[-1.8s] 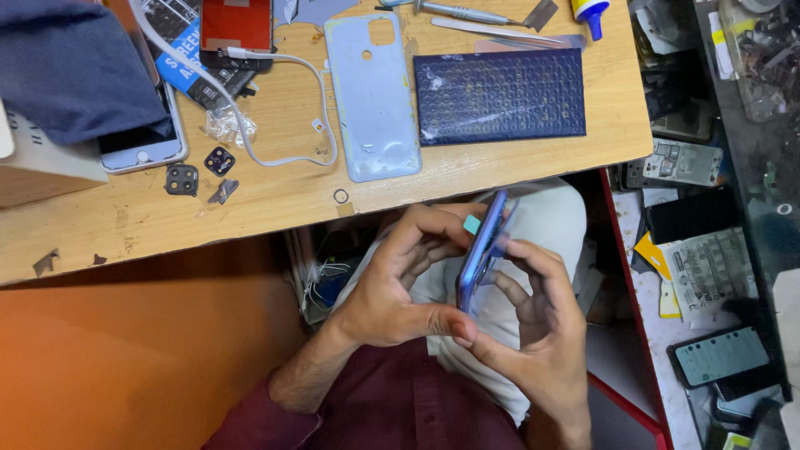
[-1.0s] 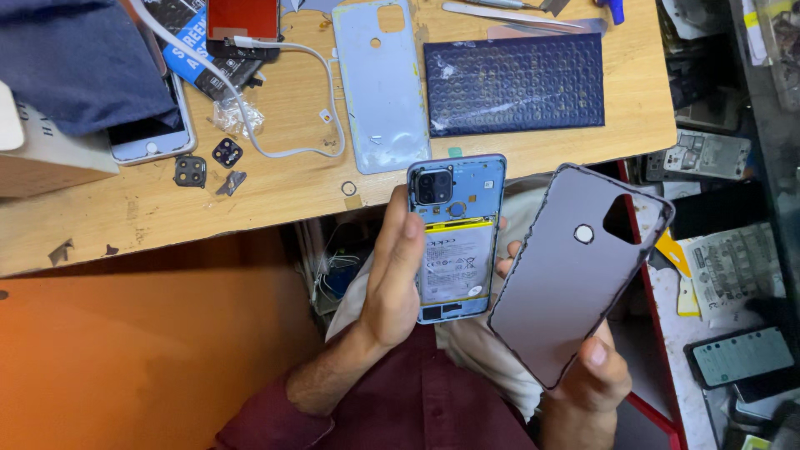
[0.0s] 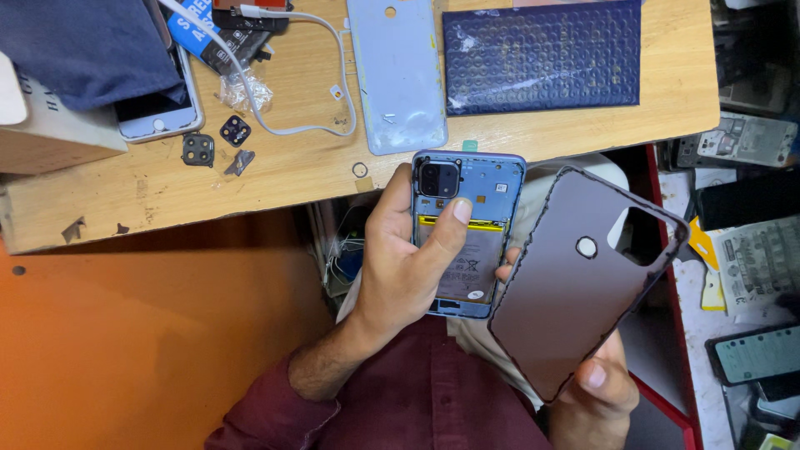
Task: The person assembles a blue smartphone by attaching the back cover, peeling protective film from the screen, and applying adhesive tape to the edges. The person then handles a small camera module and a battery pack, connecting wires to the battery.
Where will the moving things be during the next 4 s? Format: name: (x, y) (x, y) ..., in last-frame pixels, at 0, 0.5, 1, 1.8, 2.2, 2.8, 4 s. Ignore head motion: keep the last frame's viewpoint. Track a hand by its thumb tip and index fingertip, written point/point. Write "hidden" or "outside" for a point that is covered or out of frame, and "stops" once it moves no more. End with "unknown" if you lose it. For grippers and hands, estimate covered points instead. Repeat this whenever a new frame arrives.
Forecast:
blue smartphone: (466, 234) (470, 233) (468, 234) (466, 222) (475, 222) (483, 225) (530, 268)
blue phone back cover: (581, 280) (590, 278) (589, 277) (482, 227) (481, 225) (484, 225) (530, 268)
left hand: (462, 207)/(465, 184) (451, 207)/(464, 177) (463, 215)/(465, 182) (386, 215)/(434, 149) (387, 227)/(442, 155) (451, 224)/(460, 167) (527, 253)/(534, 213)
right hand: (589, 365)/(544, 255) (601, 357)/(555, 252) (604, 354)/(566, 240) (452, 286)/(505, 221) (455, 286)/(507, 220) (452, 287)/(504, 222) (572, 225)/(579, 191)

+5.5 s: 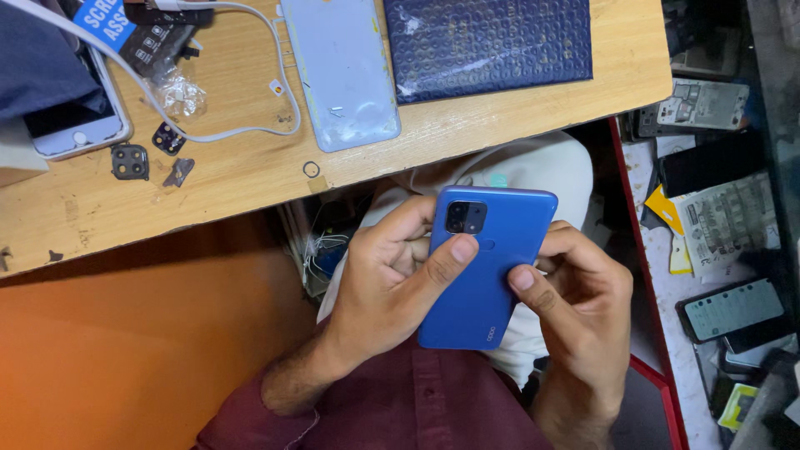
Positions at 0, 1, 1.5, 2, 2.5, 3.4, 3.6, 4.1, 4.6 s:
blue smartphone: (485, 267) (493, 276) (497, 268) (497, 266) (497, 260) (472, 254) (486, 264) (505, 314) (513, 329)
blue phone back cover: (485, 267) (493, 276) (497, 271) (497, 266) (497, 260) (472, 254) (486, 264) (505, 314) (513, 329)
left hand: (466, 245)/(479, 211) (487, 265)/(483, 216) (469, 266)/(469, 226) (482, 272)/(461, 248) (480, 264)/(474, 221) (427, 220)/(414, 213) (409, 213)/(428, 207) (440, 288)/(450, 270) (448, 316)/(459, 309)
right hand: (516, 271)/(516, 255) (515, 286)/(529, 240) (513, 270)/(535, 242) (510, 259)/(529, 248) (505, 250)/(521, 244) (481, 315)/(468, 319) (494, 320)/(491, 322) (539, 375)/(548, 376) (552, 381)/(569, 378)

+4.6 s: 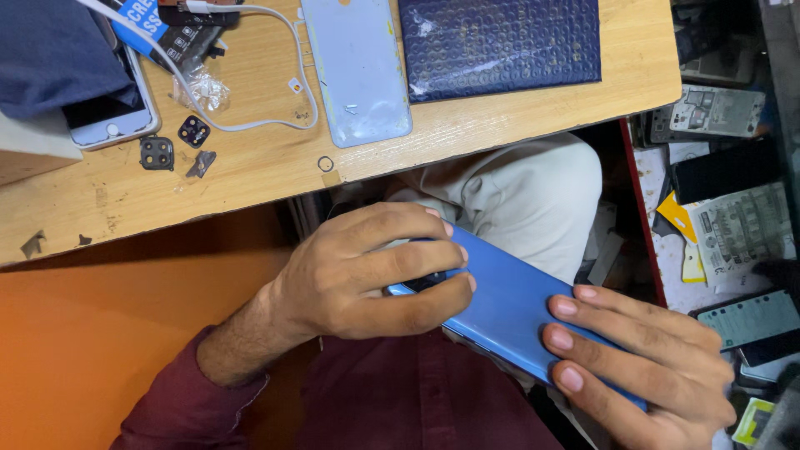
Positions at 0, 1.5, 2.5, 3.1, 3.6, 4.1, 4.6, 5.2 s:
blue smartphone: (512, 309) (491, 289) (574, 347) (426, 383) (375, 357) (435, 345) (554, 273) (564, 302)
black tape dispenser with tape roll: hidden hidden hidden hidden (714, 223) outside outside outside
left hand: (451, 293)/(461, 284) (457, 317)/(448, 294) (548, 327)/(557, 294) (428, 372)/(435, 340) (368, 339)/(383, 292) (426, 305)/(452, 230) (531, 212)/(577, 108) (570, 293)/(563, 239)
right hand: (551, 362)/(566, 358) (528, 292)/(547, 262) (647, 342)/(651, 306) unknown

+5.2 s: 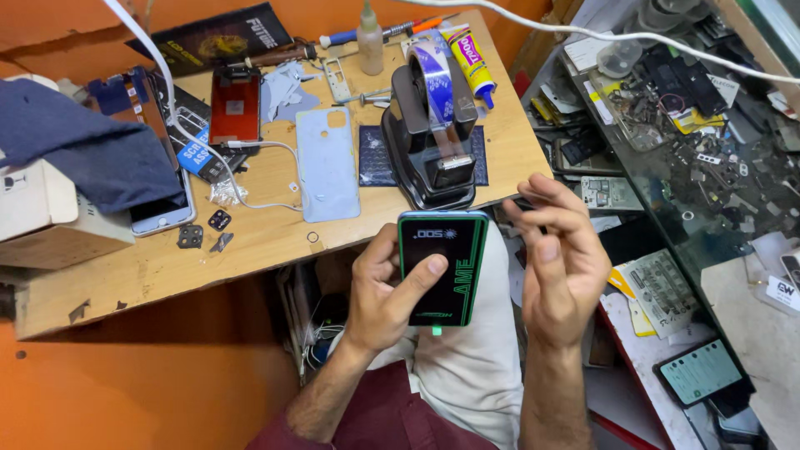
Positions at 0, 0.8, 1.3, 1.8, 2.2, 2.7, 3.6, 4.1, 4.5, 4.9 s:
blue smartphone: (440, 269) (419, 295) (419, 311) (421, 310) (410, 259) (416, 250) (427, 264) (411, 282) (420, 337) (416, 273)
left hand: (439, 259)/(436, 236) (424, 286)/(420, 266) (437, 321)/(410, 302) (413, 310)/(400, 294) (381, 204)/(413, 187) (396, 209)/(412, 189) (417, 245)/(426, 225) (440, 289)/(397, 257) (443, 346)/(453, 333) (396, 213)/(413, 207)
right hand: (531, 233)/(522, 218) (451, 265)/(479, 229) (461, 281)/(464, 285) (428, 271)/(426, 266) (449, 145)/(449, 147) (468, 177)/(470, 175) (429, 233)/(470, 205) (449, 258)/(450, 260) (443, 325)/(421, 295) (460, 148)/(458, 147)

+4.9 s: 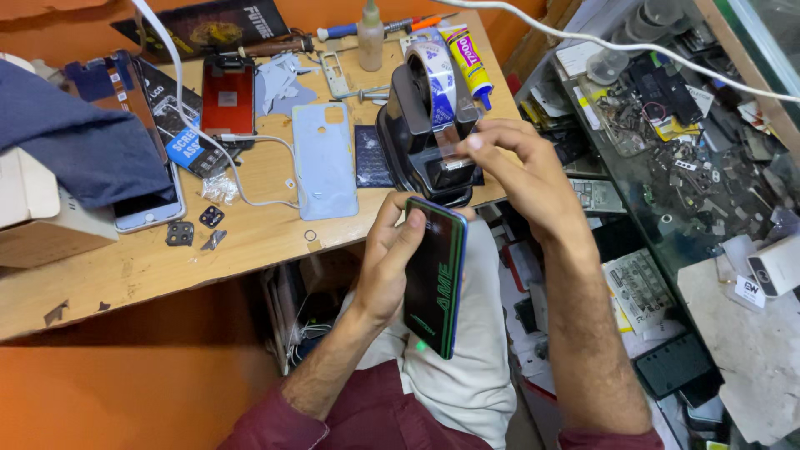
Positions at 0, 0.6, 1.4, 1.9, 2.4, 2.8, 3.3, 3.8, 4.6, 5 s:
blue smartphone: (435, 275) (428, 259) (437, 266) (441, 274) (446, 280) (461, 318) (416, 257) (441, 265) (417, 225) (417, 232)
left hand: (417, 214)/(431, 208) (413, 198)/(426, 191) (453, 243)/(427, 219) (457, 252)/(432, 226) (459, 256)/(437, 231) (486, 308)/(456, 257) (394, 252)/(377, 214) (429, 258)/(436, 221) (394, 195)/(415, 166) (436, 225)/(414, 182)
right hand: (478, 149)/(474, 149) (482, 196)/(482, 193) (483, 250)/(489, 249) (470, 237)/(510, 207) (497, 253)/(493, 261) (503, 293)/(456, 274) (474, 312)/(465, 283) (503, 177)/(485, 164) (467, 186)/(467, 185) (502, 266)/(510, 257)

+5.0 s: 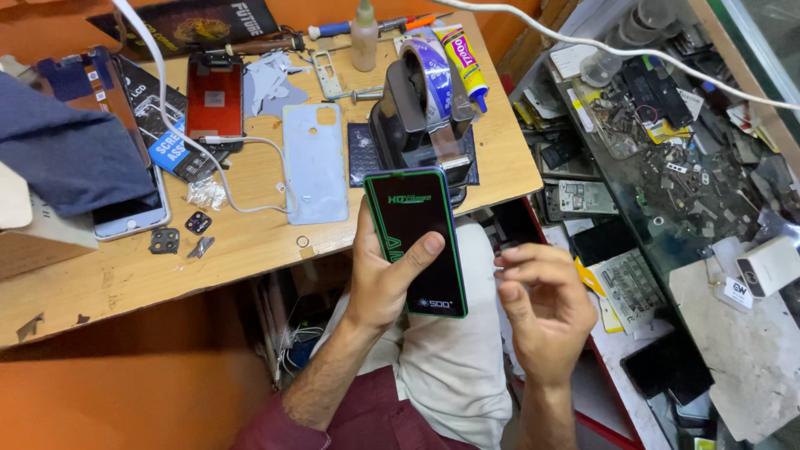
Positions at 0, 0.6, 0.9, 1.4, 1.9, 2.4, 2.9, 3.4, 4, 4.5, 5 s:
blue smartphone: (416, 244) (404, 229) (403, 226) (403, 225) (385, 238) (380, 257) (380, 276) (392, 279) (414, 275) (410, 268) (426, 283)
left hand: (436, 236)/(412, 191) (431, 232)/(398, 189) (429, 228)/(397, 187) (428, 227)/(394, 196) (408, 238)/(375, 208) (402, 254)/(371, 218) (389, 271)/(369, 224) (410, 281)/(385, 234) (404, 212)/(431, 199) (400, 201)/(425, 194) (435, 256)/(423, 250)
right hand: (504, 279)/(512, 269) (464, 279)/(473, 274) (457, 269)/(466, 265) (449, 261)/(463, 240) (429, 274)/(462, 235) (446, 288)/(445, 287) (437, 303)/(395, 283) (456, 313)/(431, 302) (455, 144)/(452, 143) (460, 188)/(460, 189) (467, 262)/(476, 250)

